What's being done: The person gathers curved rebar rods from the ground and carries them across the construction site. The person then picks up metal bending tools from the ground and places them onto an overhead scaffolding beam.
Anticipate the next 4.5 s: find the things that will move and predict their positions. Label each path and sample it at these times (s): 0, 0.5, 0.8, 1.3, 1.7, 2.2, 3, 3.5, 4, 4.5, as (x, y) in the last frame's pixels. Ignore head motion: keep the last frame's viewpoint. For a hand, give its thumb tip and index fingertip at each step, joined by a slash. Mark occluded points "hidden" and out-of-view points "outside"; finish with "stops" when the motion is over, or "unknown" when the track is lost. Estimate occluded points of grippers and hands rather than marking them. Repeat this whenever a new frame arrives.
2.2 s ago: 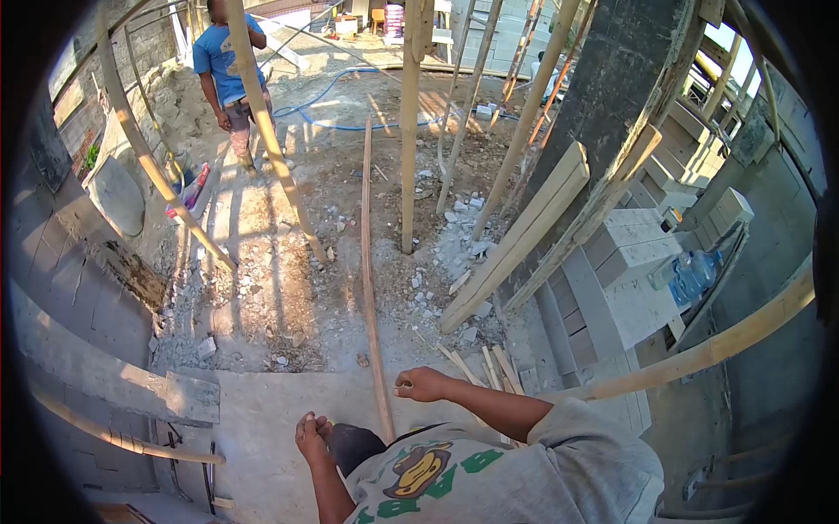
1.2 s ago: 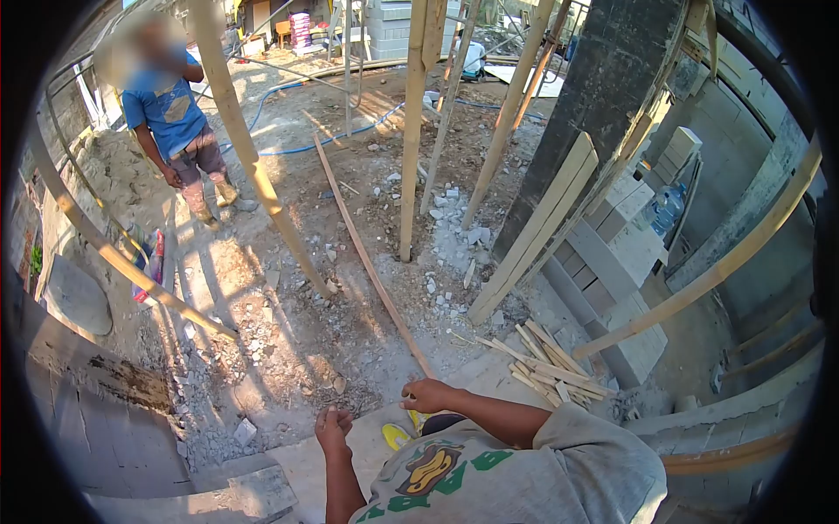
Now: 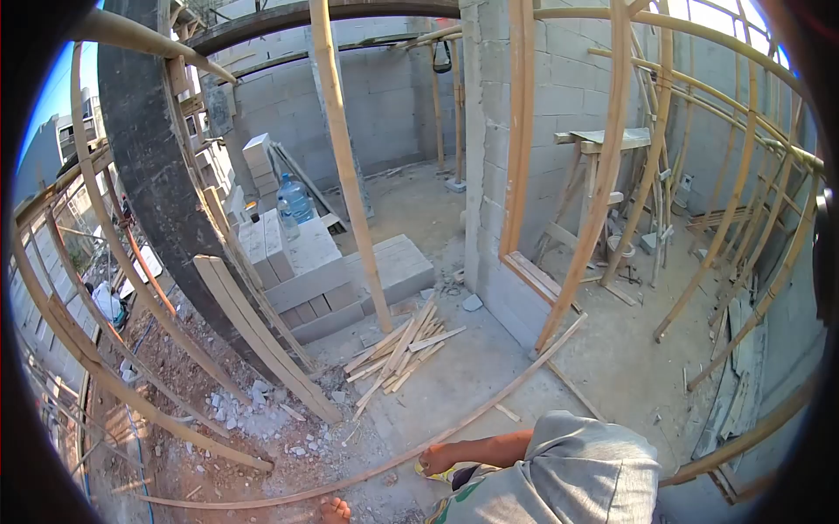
left hand: (323, 494)/(327, 494) (407, 455)/(409, 454) (484, 421)/(483, 423) (596, 396)/(592, 397) (607, 392)/(602, 394) (569, 383)/(568, 385) (555, 361)/(555, 364) (548, 364)/(548, 367) (550, 368)/(549, 373) (571, 365)/(568, 368)
right hand: (423, 475)/(428, 466) (497, 469)/(504, 463) (560, 442)/(562, 441) (629, 420)/(627, 427) (619, 437)/(618, 442) (612, 413)/(613, 417) (604, 421)/(606, 426) (596, 421)/(598, 426) (590, 431)/(592, 438) (603, 424)/(604, 428)

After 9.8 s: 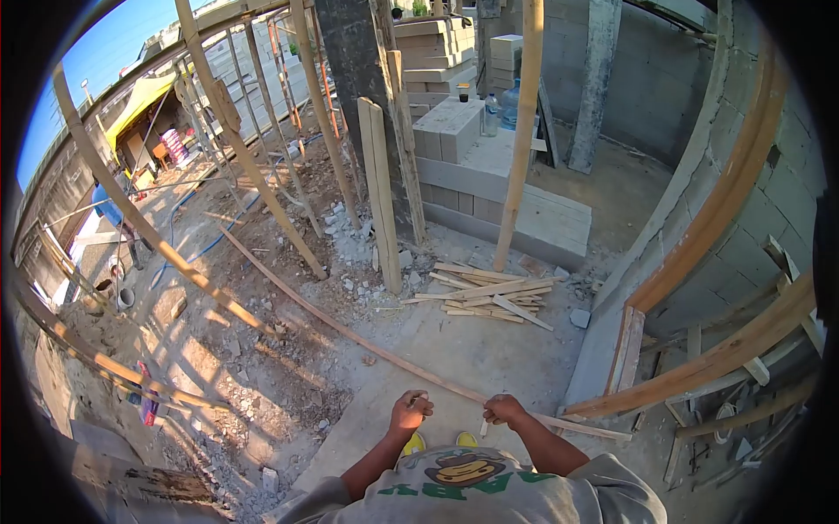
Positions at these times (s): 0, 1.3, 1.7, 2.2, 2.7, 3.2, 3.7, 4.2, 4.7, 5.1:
left hand: (426, 398)/(427, 398) (374, 383)/(378, 384) (377, 380)/(382, 382) (431, 357)/(434, 359) (509, 333)/(509, 335) (530, 271)/(529, 276) (556, 199)/(556, 202) (561, 184)/(558, 189) (495, 228)/(492, 233) (428, 369)/(425, 373)
right hand: (484, 404)/(485, 408) (433, 416)/(442, 423) (434, 416)/(443, 420) (479, 397)/(484, 402) (551, 365)/(549, 371) (554, 315)/(550, 321) (590, 226)/(588, 231) (595, 197)/(596, 202) (532, 213)/(534, 218) (463, 283)/(462, 283)

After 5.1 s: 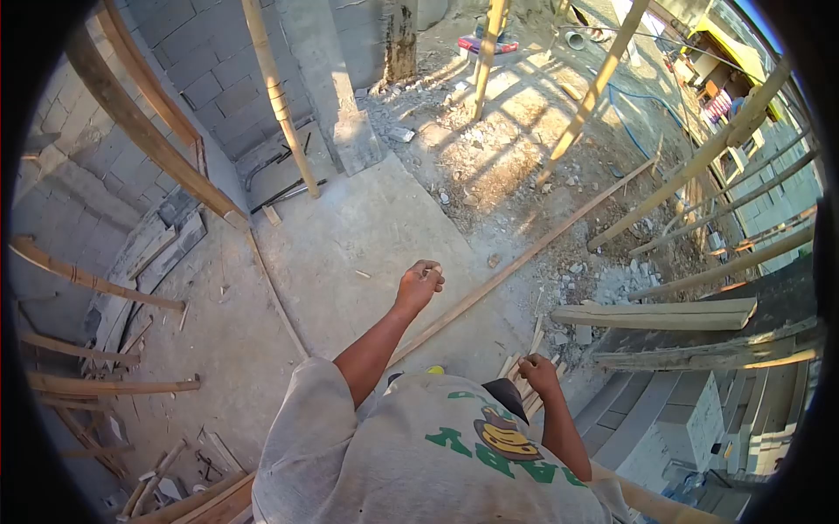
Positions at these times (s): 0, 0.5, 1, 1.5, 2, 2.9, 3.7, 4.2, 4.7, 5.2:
dark rusty rebar bending tool: (275, 196) (275, 196) (275, 196) (275, 196) (275, 196) (275, 195) (268, 175) (231, 143) (205, 132) (194, 155)
rebar bending tool with shiny chrome handle: (294, 193) (294, 193) (294, 193) (294, 193) (294, 193) (301, 197) (269, 172) (240, 138) (214, 131) (193, 152)
left hand: (439, 271)/(438, 270) (373, 285)/(375, 288) (314, 165)/(315, 169) (255, 160)/(260, 164) (213, 159)/(217, 163) (271, 202)/(270, 198) (262, 183)/(259, 190) (230, 150)/(229, 159) (209, 132)/(213, 143) (211, 149)/(215, 168)
right hand: (522, 362)/(524, 363) (457, 263)/(459, 269) (374, 148)/(378, 154) (297, 154)/(304, 157) (250, 151)/(255, 152) (288, 203)/(287, 202) (264, 170)/(268, 168) (237, 121)/(238, 137) (207, 119)/(206, 131) (169, 148)/(175, 153)

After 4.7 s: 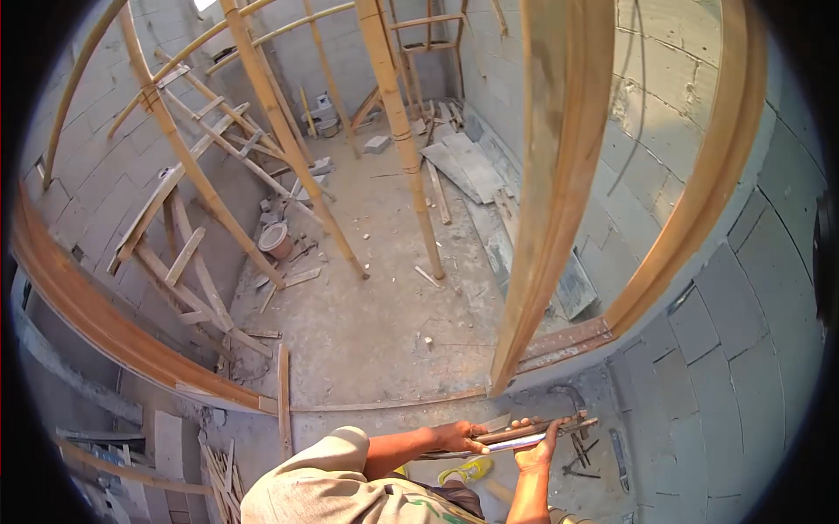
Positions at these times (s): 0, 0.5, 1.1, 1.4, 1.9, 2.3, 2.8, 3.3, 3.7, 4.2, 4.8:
dark rusty rebar bending tool: (514, 432) (323, 466) (202, 437) (181, 406) (180, 412) (162, 432) (150, 449) (142, 454) (109, 413) (111, 408) (83, 410)
rebar bending tool with shiny chrome handle: (527, 439) (336, 467) (201, 448) (181, 410) (173, 406) (152, 425) (145, 445) (139, 455) (105, 412) (109, 406) (82, 408)
left hand: (490, 451)/(488, 443) (336, 490)/(356, 469) (247, 482)/(239, 474) (218, 452)/(206, 442) (236, 441)/(231, 433) (206, 465)/(211, 467) (155, 466)/(161, 464) (132, 445)/(138, 449) (99, 405)/(105, 408) (108, 403)/(115, 408) (79, 407)/(84, 411)
right hand: (563, 422)/(538, 421) (353, 428)/(338, 437) (181, 432)/(188, 430) (176, 440)/(180, 430) (192, 430)/(192, 425) (170, 443)/(170, 440) (159, 459)/(159, 456) (153, 460)/(157, 460) (119, 418)/(120, 416) (117, 414)/(119, 413) (87, 410)/(88, 410)

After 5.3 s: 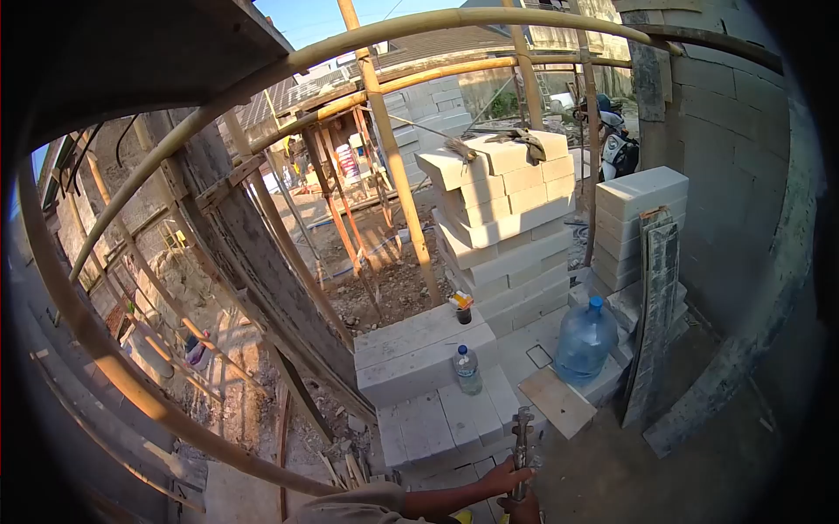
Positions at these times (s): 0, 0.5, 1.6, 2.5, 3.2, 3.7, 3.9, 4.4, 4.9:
dark rusty rebar bending tool: (519, 461) (488, 460) (483, 431) (475, 255) (408, 89) (371, 23) outside (277, 14) (255, 3)
rebar bending tool with shiny chrome handle: (523, 458) (488, 467) (480, 438) (480, 268) (406, 93) (369, 24) outside (277, 22) (256, 15)
left hand: (532, 471)/(523, 463) (492, 452)/(496, 461) (485, 416)/(486, 416) (461, 240)/(464, 242) (362, 9)/outside outside outside outside outside
right hand: (501, 498)/(509, 490) (504, 521)/(513, 509) (511, 484)/(520, 468) (508, 309)/(510, 298) (459, 138)/(453, 134) (411, 67)/(401, 70) (373, 30)/(364, 32) (265, 13)/(260, 15) (261, 21)/(253, 21)

